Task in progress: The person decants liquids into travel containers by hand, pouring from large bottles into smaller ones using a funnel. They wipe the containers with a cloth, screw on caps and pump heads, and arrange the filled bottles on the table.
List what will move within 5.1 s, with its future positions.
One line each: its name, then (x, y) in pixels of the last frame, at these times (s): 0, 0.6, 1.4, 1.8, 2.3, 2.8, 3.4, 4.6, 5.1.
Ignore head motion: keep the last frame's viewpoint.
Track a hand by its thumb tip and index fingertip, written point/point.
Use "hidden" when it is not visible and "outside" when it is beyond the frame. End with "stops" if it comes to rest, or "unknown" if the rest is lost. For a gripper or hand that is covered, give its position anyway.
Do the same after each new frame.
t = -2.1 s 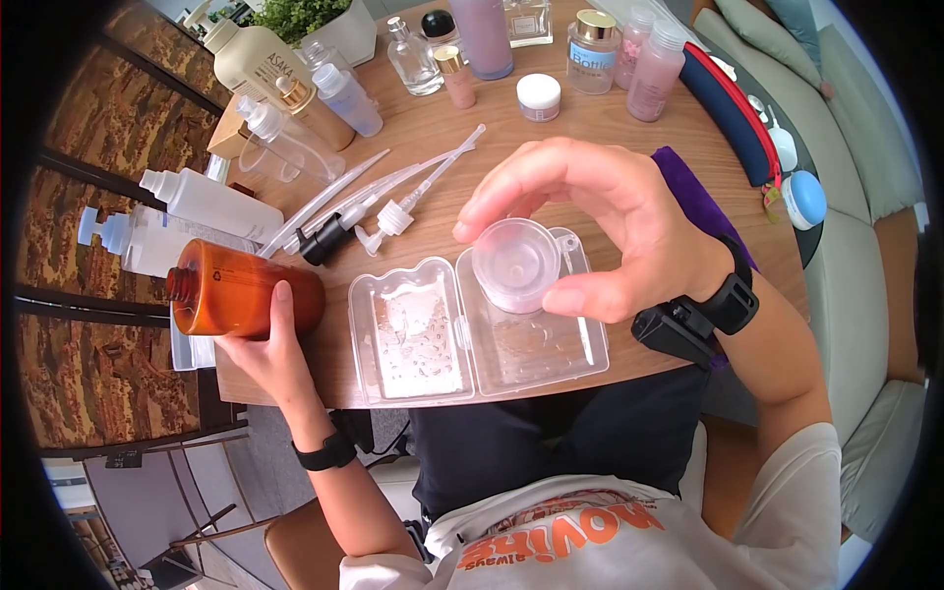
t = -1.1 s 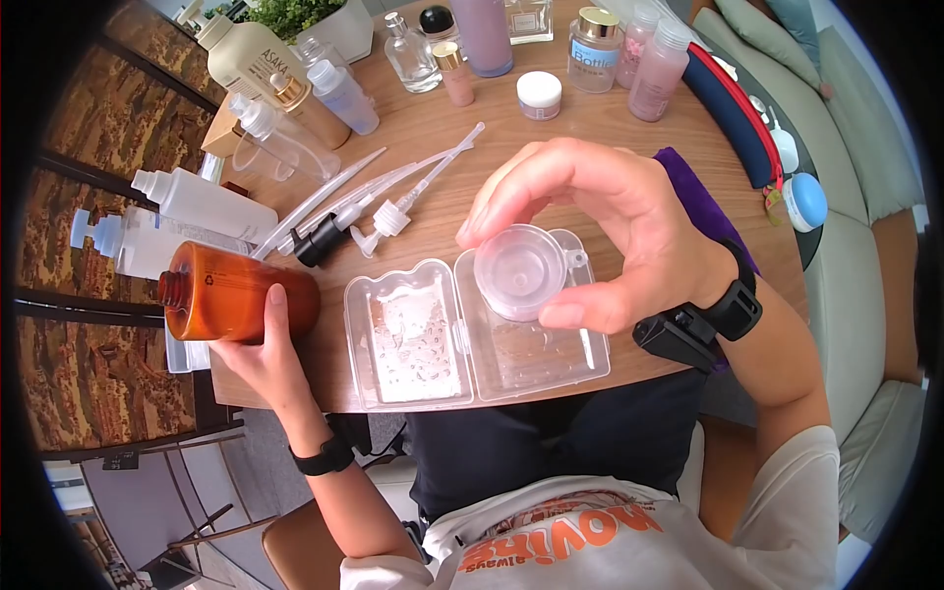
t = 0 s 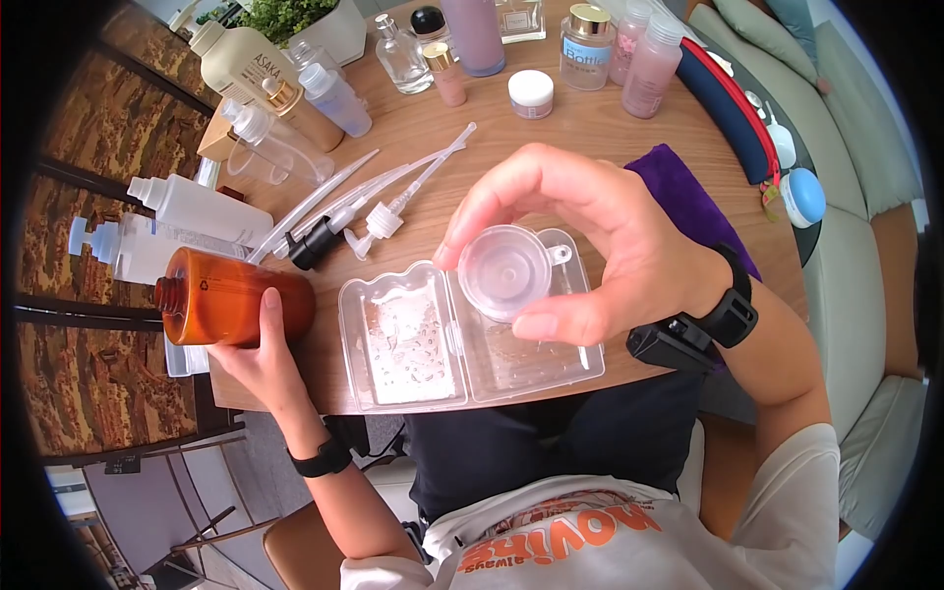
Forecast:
large amber bottle: (236, 301) (234, 301) (169, 366) (304, 350) (368, 321) (371, 307) (367, 298) (360, 294) (361, 293)
left hand: (266, 289)/(209, 289) (267, 288)/(207, 290) (217, 373)/(128, 340) (373, 398)/(242, 314) (406, 377)/(281, 277) (388, 355)/(289, 248) (360, 354)/(280, 234) (352, 344)/(268, 221) (343, 348)/(268, 218)
right hand: (520, 343)/(463, 225) (519, 331)/(486, 218) (520, 318)/(492, 229) (524, 316)/(496, 237) stops

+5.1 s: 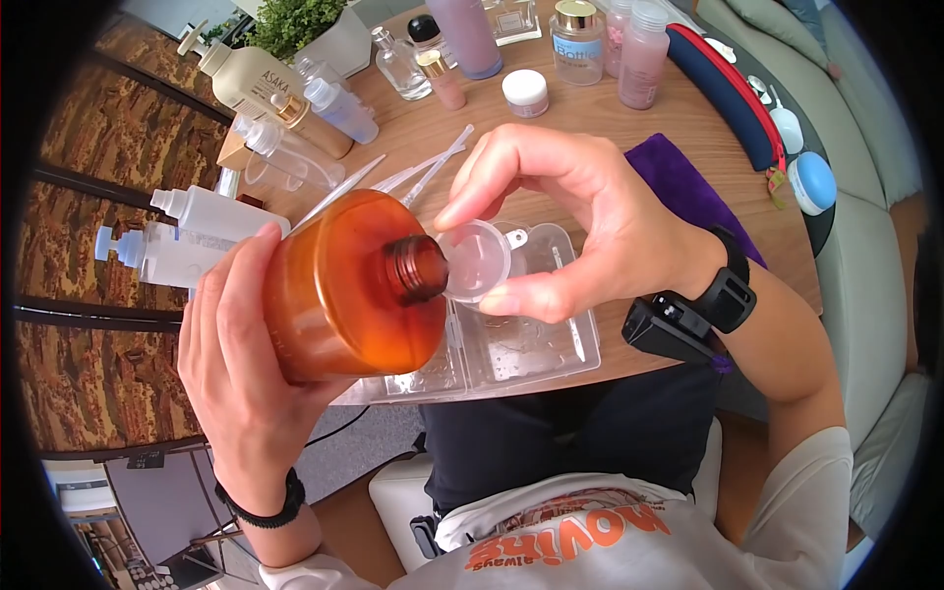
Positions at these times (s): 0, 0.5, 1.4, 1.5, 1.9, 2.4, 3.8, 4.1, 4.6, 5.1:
large amber bottle: (352, 288) (352, 287) (351, 291) (352, 291) (356, 290) (348, 285) (332, 279) stops
left hand: (342, 339)/(265, 225) (338, 340)/(266, 226) (340, 353)/(260, 237) (338, 352)/(263, 234) (351, 348)/(274, 234) (320, 352)/(264, 225) (299, 346)/(242, 218) (302, 347)/(240, 216) unknown

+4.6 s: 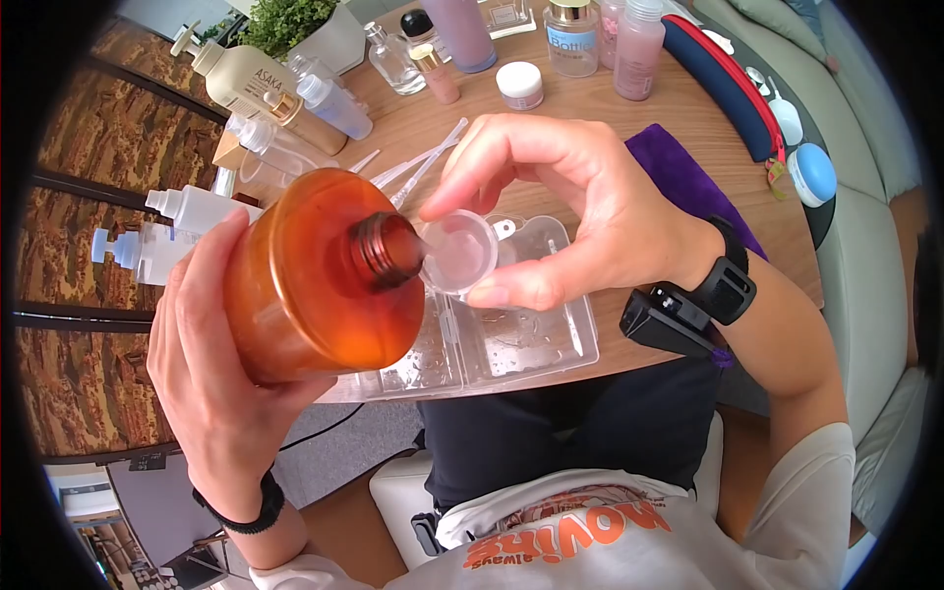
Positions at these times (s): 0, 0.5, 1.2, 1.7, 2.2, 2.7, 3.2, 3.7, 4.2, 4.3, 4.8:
large amber bottle: (325, 277) (327, 278) (315, 273) (310, 272) (310, 273) (310, 273) (301, 272) (297, 271) stops

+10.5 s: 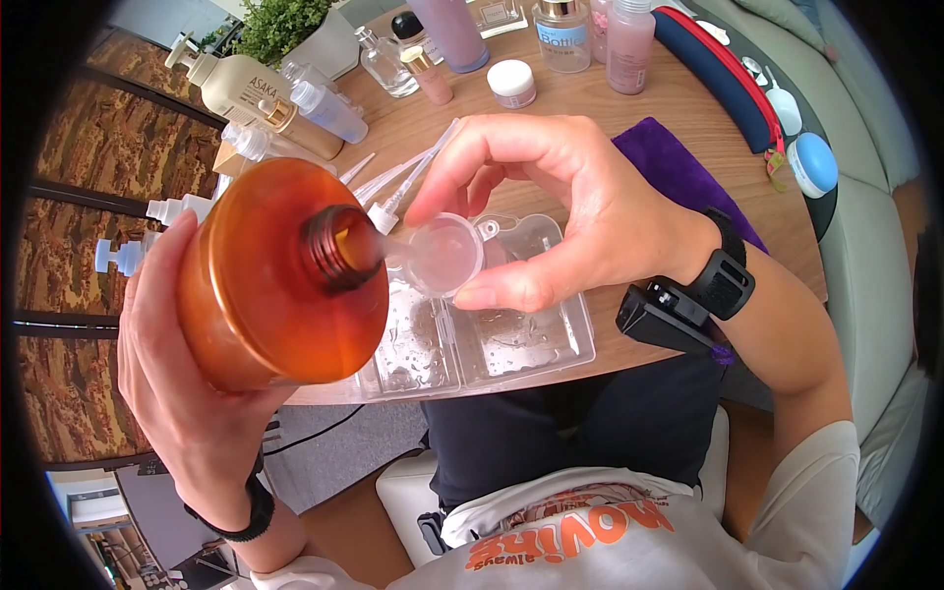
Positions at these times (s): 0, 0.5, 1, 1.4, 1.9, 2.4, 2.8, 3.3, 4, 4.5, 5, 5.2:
large amber bottle: (282, 274) (280, 274) (282, 273) (286, 276) (288, 277) (290, 277) (293, 277) (294, 276) (261, 265) (225, 349) (246, 335) (245, 335)
small clear plastic funnel: hidden hidden (442, 254) (442, 255) (441, 255) (442, 255) (443, 254) (442, 254) (445, 253) (460, 254) (457, 252) (460, 242)
left hand: (264, 343)/(174, 216) (260, 344)/(171, 212) (262, 341)/(177, 213) (272, 334)/(183, 215) (279, 336)/(184, 214) (280, 336)/(187, 217) (285, 332)/(187, 215) (283, 332)/(188, 216) (310, 324)/(198, 245) (245, 344)/(196, 341) (278, 333)/(224, 330) (274, 336)/(228, 332)

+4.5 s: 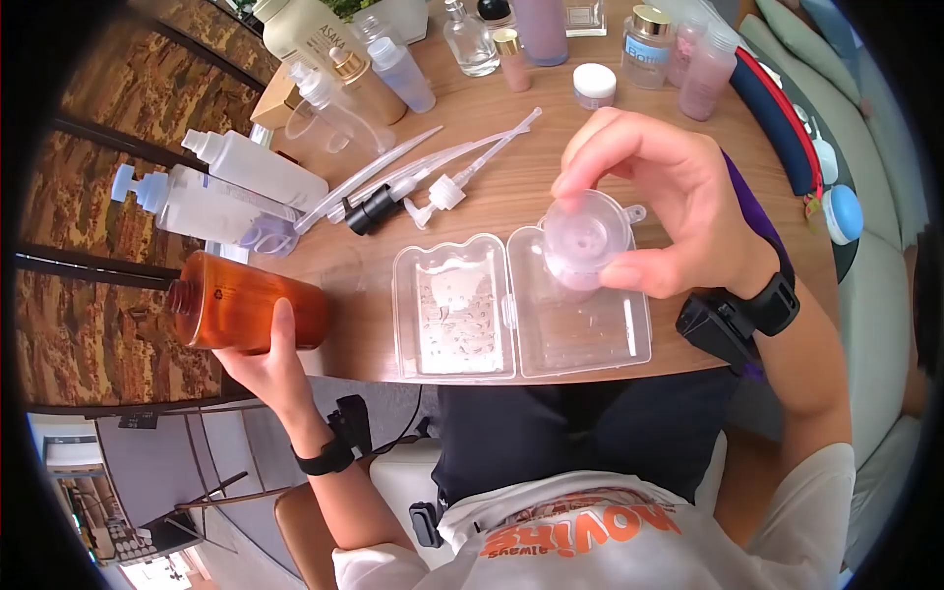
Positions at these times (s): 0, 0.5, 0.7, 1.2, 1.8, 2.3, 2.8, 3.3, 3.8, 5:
large amber bottle: (248, 305) (268, 293) (266, 293) (268, 292) (270, 293) (271, 292) (270, 280) (264, 275) stops
small clear plastic funnel: (587, 235) (591, 232) (605, 222) (621, 191) (670, 161) (573, 202) (583, 220) (583, 218) (585, 216) hidden
left hand: (271, 302)/(215, 292) (311, 295)/(247, 285) (305, 298)/(251, 287) (308, 297)/(251, 287) (303, 299)/(256, 289) (293, 302)/(250, 288) (308, 284)/(252, 272) (285, 307)/(250, 282) (278, 308)/(253, 285) (437, 208)/(435, 153)
right hand: (598, 296)/(561, 193) (602, 288)/(560, 188) (613, 292)/(565, 172) (644, 279)/(575, 135) (704, 213)/(615, 83) (581, 225)/(576, 190) (605, 250)/(576, 217) (601, 253)/(570, 213) (621, 253)/(554, 191) (602, 301)/(554, 238)

